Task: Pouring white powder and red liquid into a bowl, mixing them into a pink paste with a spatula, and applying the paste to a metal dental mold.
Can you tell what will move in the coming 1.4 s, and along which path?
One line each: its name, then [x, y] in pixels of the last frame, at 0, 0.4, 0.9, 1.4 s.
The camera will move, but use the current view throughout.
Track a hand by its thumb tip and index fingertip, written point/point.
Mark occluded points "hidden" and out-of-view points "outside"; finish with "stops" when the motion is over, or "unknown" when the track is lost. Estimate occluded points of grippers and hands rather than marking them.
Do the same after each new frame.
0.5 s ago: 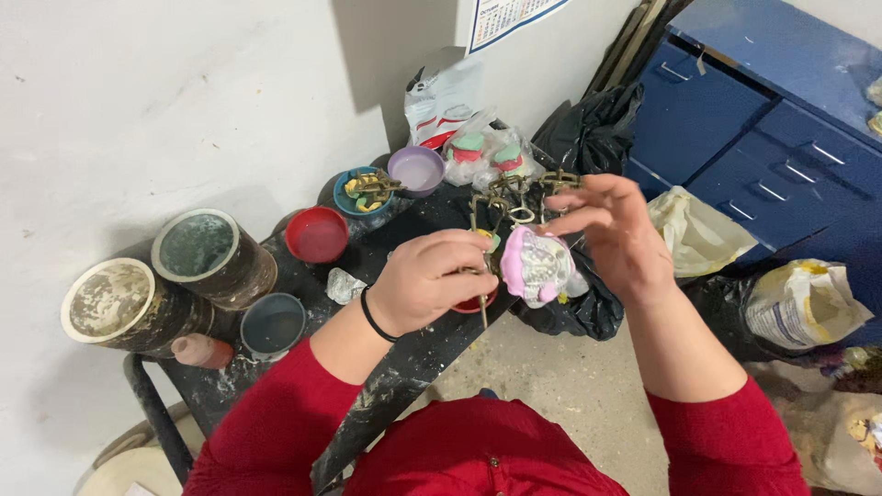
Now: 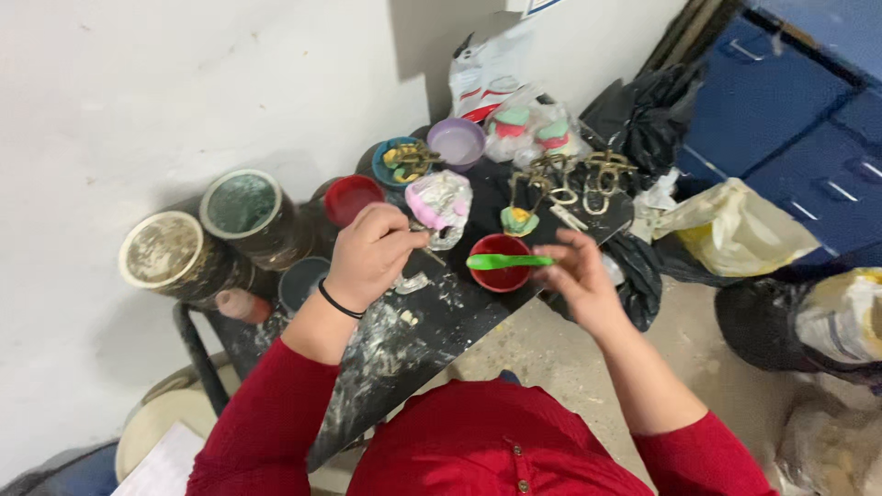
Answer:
metal dental mold with pink paste: [440, 204] [379, 231] [370, 236] [348, 246]
thin metal tool: [429, 252] [371, 263] [366, 271] [347, 282]
left hand: [415, 233]/[425, 237] [365, 265]/[375, 266] [361, 275]/[368, 274] [343, 281]/[345, 284]
right hand: [551, 272]/[560, 234] [514, 291]/[501, 271] [495, 299]/[489, 280] [379, 292]/[372, 283]

